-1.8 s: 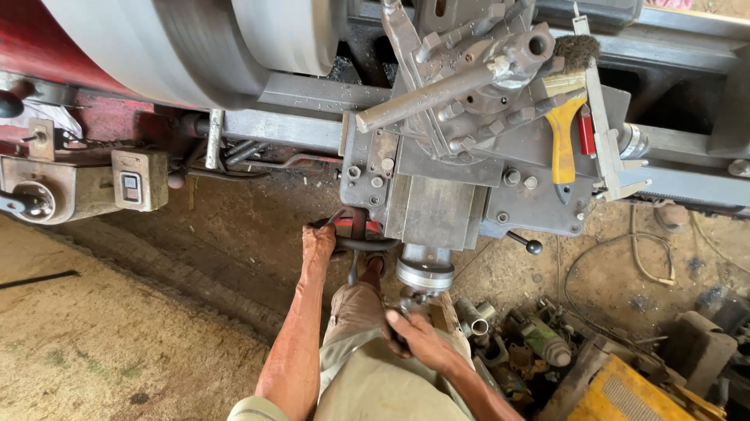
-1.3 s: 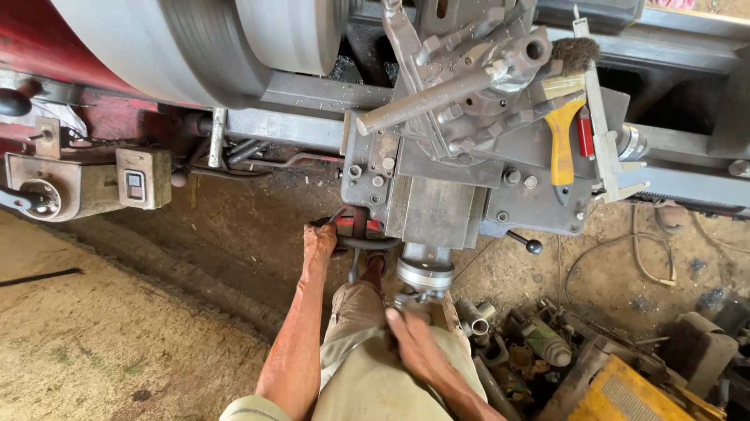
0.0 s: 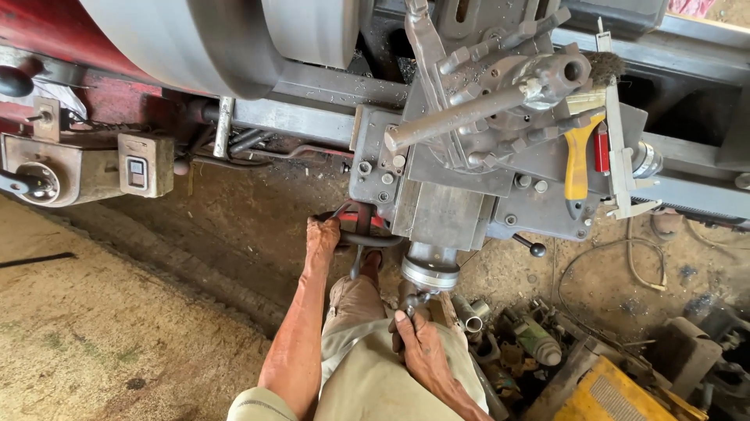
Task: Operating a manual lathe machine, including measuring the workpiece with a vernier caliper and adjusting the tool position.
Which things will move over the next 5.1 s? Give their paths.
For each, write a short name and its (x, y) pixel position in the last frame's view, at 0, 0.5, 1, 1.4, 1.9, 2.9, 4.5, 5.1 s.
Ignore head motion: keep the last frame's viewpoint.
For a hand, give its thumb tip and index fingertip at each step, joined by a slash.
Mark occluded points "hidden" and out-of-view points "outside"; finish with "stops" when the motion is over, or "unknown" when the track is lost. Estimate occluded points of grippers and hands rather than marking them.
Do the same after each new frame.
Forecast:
left hand: (323, 224)/(329, 226) (328, 222)/(331, 224) (329, 234)/(331, 227) (330, 231)/(332, 225) (339, 243)/(330, 225) (342, 242)/(338, 226) (330, 224)/(330, 223) (315, 215)/(324, 216)
right hand: (399, 313)/(393, 335) (427, 322)/(418, 338) (405, 291)/(396, 312) (388, 304)/(380, 329) (417, 318)/(414, 343) (404, 284)/(403, 300) (437, 296)/(431, 311) (411, 288)/(413, 310)

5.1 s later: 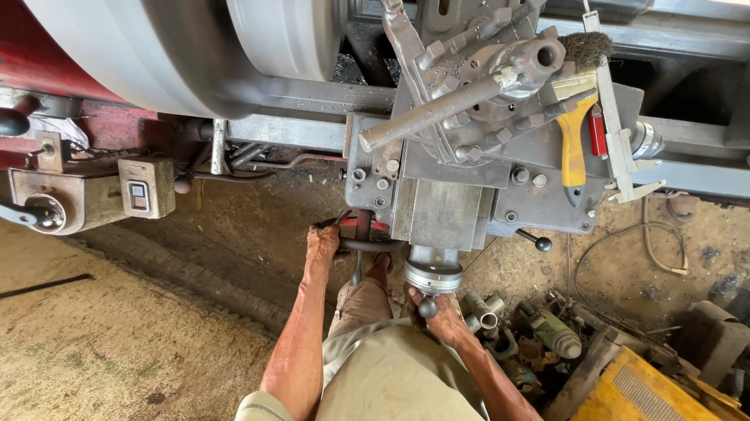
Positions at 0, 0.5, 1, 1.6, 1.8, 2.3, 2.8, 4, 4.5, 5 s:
red and black carriage handwheel: (361, 240) (362, 237) (340, 241) (321, 259) (323, 263) hidden hidden (356, 233) stops
cross-slide ball crank with silver dial: (429, 299) (431, 298) (415, 308) (395, 327) (394, 328) (410, 320) (427, 295) (421, 295) stops
left hand: (316, 221)/(325, 221) (326, 229)/(330, 228) (331, 229)/(328, 224) (342, 280)/(341, 262) (345, 288)/(345, 269) (341, 283)/(341, 263) (319, 272)/(320, 266) (313, 240)/(330, 231) (346, 225)/(337, 211) (343, 222)/(340, 242)
right hand: (409, 289)/(413, 311) (400, 287)/(409, 309) (405, 278)/(396, 285) (418, 316)/(414, 314) (415, 325)/(414, 322) (411, 344)/(417, 346) (393, 307)/(398, 331) (385, 300)/(383, 307) (382, 293)/(387, 295) (397, 314)/(404, 335)

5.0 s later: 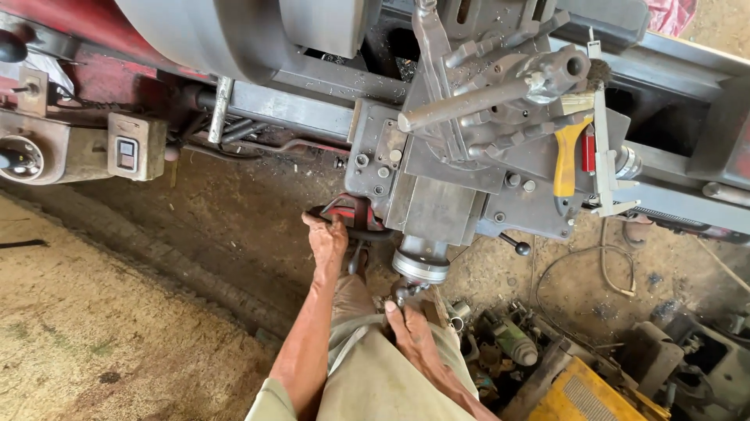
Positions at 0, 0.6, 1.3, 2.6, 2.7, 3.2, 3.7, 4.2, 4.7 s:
left hand: (338, 215)/(332, 235) (328, 223)/(326, 216) (320, 230)/(321, 221) (318, 225)/(323, 225) (317, 224)/(322, 224) (317, 227)/(321, 223) (323, 223)/(319, 223) (338, 227)/(333, 223) (310, 200)/(308, 221)
right hand: (391, 309)/(395, 330) (432, 308)/(424, 328) (381, 282)/(378, 307) (382, 300)/(386, 332) (393, 306)/(394, 337) (426, 298)/(418, 315) (374, 282)/(378, 299) (375, 294)/(372, 323) (403, 306)/(397, 334)

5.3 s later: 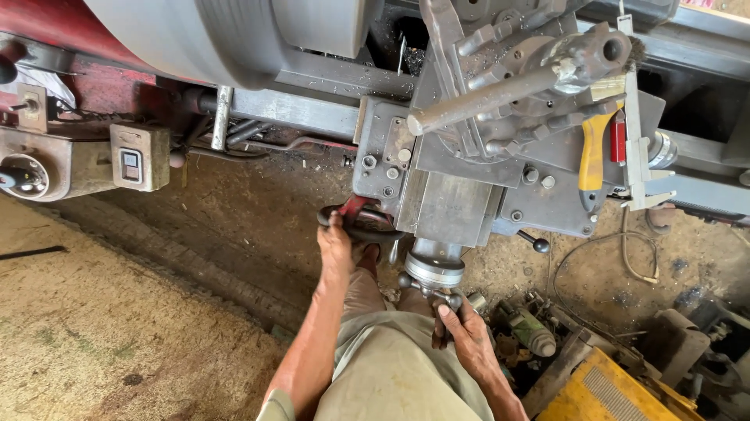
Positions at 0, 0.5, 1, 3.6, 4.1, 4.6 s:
red and black carriage handwheel: (363, 226) (365, 227) (363, 229) hidden (383, 221) (368, 230)
cross-slide ball crank with silver dial: (429, 291) (430, 296) (429, 293) hidden (475, 269) (450, 299)
right hand: (442, 306)/(435, 310) (430, 291)/(422, 307) (408, 277)/(396, 286) unknown

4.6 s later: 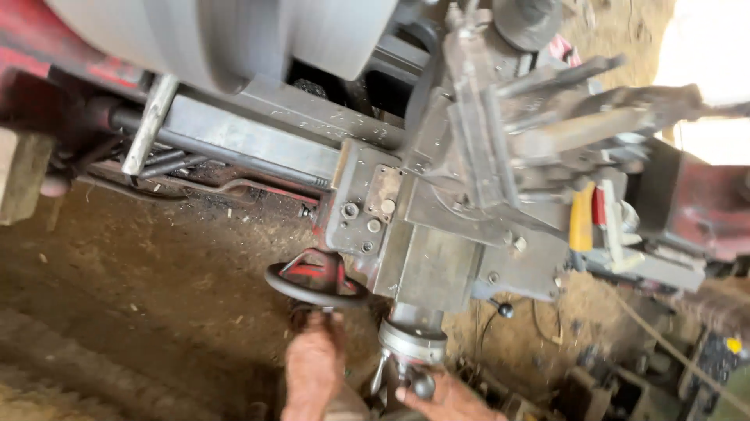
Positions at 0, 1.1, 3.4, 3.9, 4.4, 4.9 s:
red and black carriage handwheel: (316, 285) (341, 284) (324, 282) (311, 290) (330, 271) (329, 270)
cross-slide ball crank with silver dial: (410, 371) (444, 363) (439, 353) (420, 362) (410, 361) (417, 357)
left hand: (339, 322)/(327, 328) (310, 295)/(310, 301) (374, 311)/(369, 327) (311, 284)/(312, 270) (345, 279)/(356, 307) (270, 256)/(288, 306)
right hand: (396, 392)/(399, 388) (548, 376)/(542, 376) (446, 391)/(429, 384) (381, 359)/(378, 383) (413, 356)/(405, 370) (373, 370)/(381, 410)

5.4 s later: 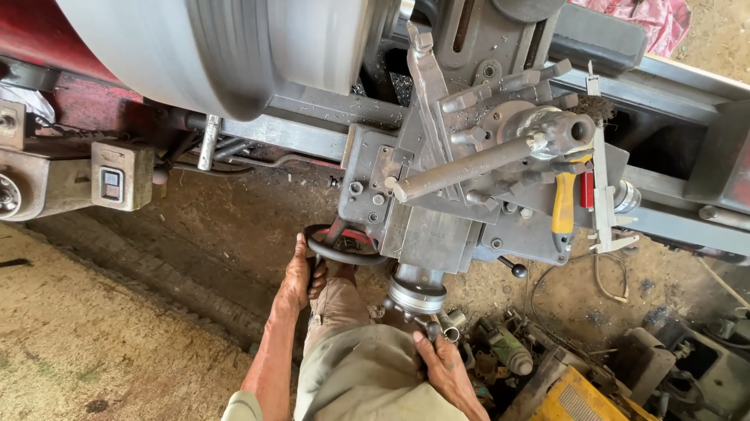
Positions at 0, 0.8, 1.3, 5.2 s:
red and black carriage handwheel: (346, 246) (344, 246) (342, 247) (396, 333)
cross-slide ball crank with silver dial: (410, 317) (411, 317) (411, 315) (453, 378)
steel vernier caliper: (601, 178) (601, 178) (601, 178) outside
left hand: (296, 234)/(314, 272) (384, 270)/(380, 289) (370, 269)/(372, 266) (300, 345)/(291, 305)
right hand: (416, 334)/(417, 357) (426, 324)/(433, 307) (421, 307)/(437, 285) (748, 416)/(712, 379)

